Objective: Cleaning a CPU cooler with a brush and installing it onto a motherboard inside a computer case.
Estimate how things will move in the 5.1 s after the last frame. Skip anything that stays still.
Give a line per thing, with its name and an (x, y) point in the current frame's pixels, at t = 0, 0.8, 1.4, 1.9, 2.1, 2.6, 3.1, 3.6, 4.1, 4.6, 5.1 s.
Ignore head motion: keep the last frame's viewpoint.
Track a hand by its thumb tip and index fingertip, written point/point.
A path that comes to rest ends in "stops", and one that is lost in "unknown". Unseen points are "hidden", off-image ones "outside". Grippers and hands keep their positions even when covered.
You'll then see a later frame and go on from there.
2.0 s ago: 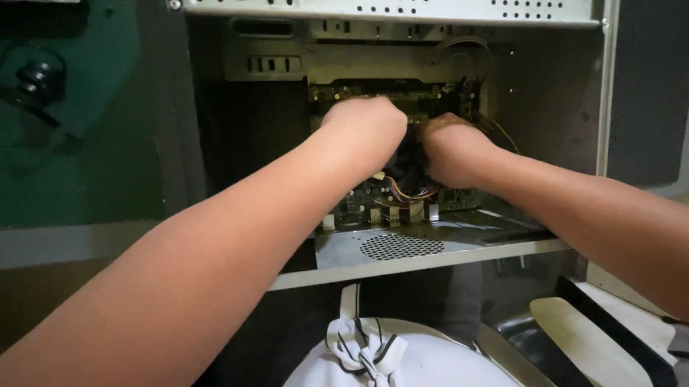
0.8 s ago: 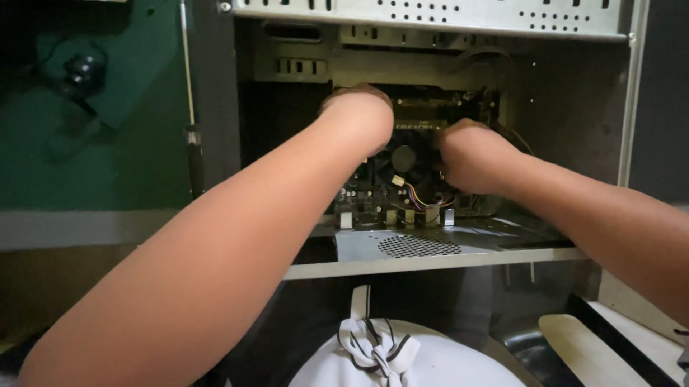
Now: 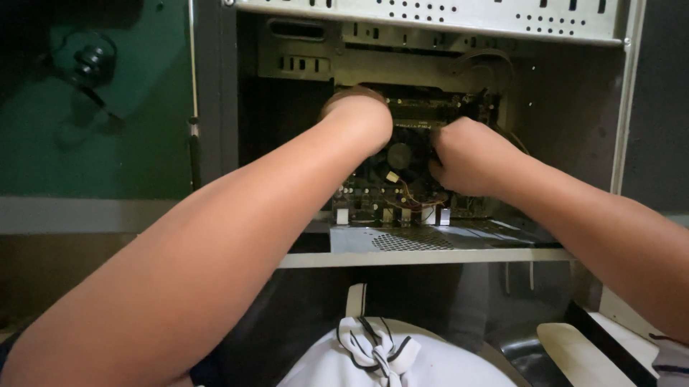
blue and yellow handled paintbrush: hidden (628, 138) (628, 138) hidden hidden hidden hidden hidden hidden hidden (579, 155)
multicolored CPU fan cable with white connector: (410, 198) (410, 198) (410, 198) (410, 198) (410, 198) (410, 198) (410, 198) (410, 198) (410, 198) (410, 198) (436, 202)
left hand: (363, 144)/(361, 125) (357, 164)/(355, 135) (358, 146)/(354, 119) (366, 133)/(366, 123) (363, 152)/(357, 156) (355, 178)/(350, 164) (367, 174)/(361, 125) (359, 129)/(353, 125) (356, 112)/(359, 123) (376, 163)/(377, 146) (429, 221)/(416, 199)
right hand: (434, 159)/(458, 168) (434, 166)/(456, 168) (431, 180)/(453, 192) (427, 167)/(452, 191) (432, 173)/(449, 196) (430, 170)/(448, 188) (454, 179)/(460, 161) (460, 165)/(459, 153) (434, 129)/(452, 153) (579, 120)/(560, 115) (570, 196)/(565, 202)

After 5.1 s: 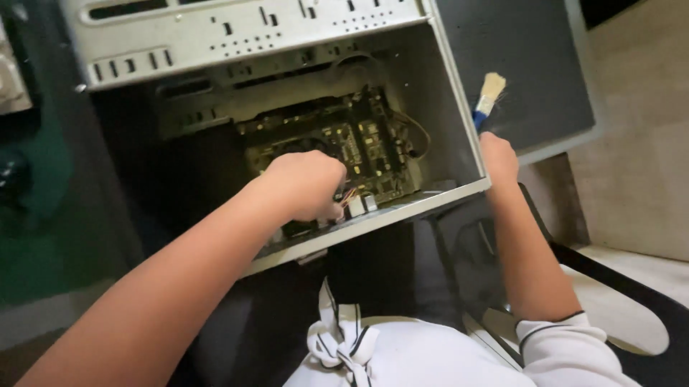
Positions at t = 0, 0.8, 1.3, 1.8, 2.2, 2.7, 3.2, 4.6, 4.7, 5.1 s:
blue and yellow handled paintbrush: (480, 116) (477, 101) (414, 124) (397, 113) (366, 145) (375, 133) (359, 121) (328, 144) (349, 142) (349, 140)
multicolored CPU fan cable with white connector: (348, 198) (299, 145) (297, 145) (294, 155) (297, 161) (310, 162) (289, 145) stops
left hand: (338, 216)/(322, 201) (263, 111)/(263, 124) (262, 104)/(282, 122) (261, 108)/(294, 95) (270, 102)/(293, 91) (270, 114)/(299, 104) (237, 87)/(258, 106) (253, 56)/(244, 65) stops
right hand: (481, 153)/(481, 159) (546, 127)/(538, 99) (442, 107)/(428, 96) (497, 133)/(448, 101) (412, 166)/(405, 127) (409, 128)/(402, 104) (352, 89)/(363, 95) (333, 134)/(331, 130) (338, 128)/(340, 126) (340, 123)/(340, 129)

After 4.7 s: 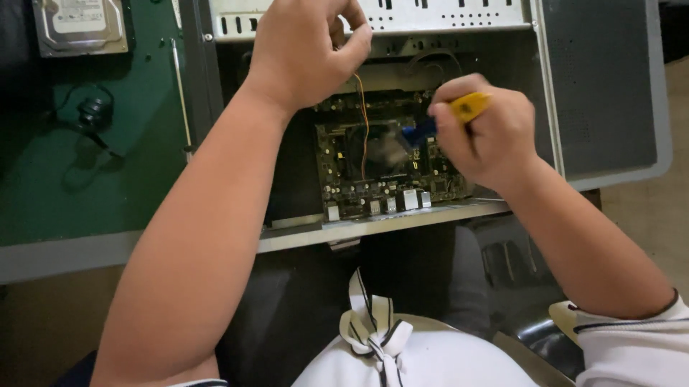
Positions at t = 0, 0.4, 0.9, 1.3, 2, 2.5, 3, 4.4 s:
blue and yellow handled paintbrush: (428, 129) (433, 126) (436, 137) (414, 122) (434, 135) (453, 145) (430, 111) (463, 126)
multicolored CPU fan cable with white connector: (366, 120) (366, 120) (366, 120) (365, 121) (364, 121) (364, 122) (363, 121) (366, 149)
left hand: (368, 29)/(356, 36) (367, 28)/(354, 37) (364, 27)/(353, 37) (366, 27)/(353, 34) (363, 27)/(352, 36) (363, 25)/(351, 32) (362, 25)/(352, 33) (344, 153)/(315, 163)
right hand: (431, 111)/(429, 111) (439, 106)/(434, 113) (446, 100)/(438, 110) (432, 111)/(422, 104) (441, 111)/(430, 110) (442, 105)/(441, 109) (446, 105)/(431, 98) (448, 75)/(451, 94)

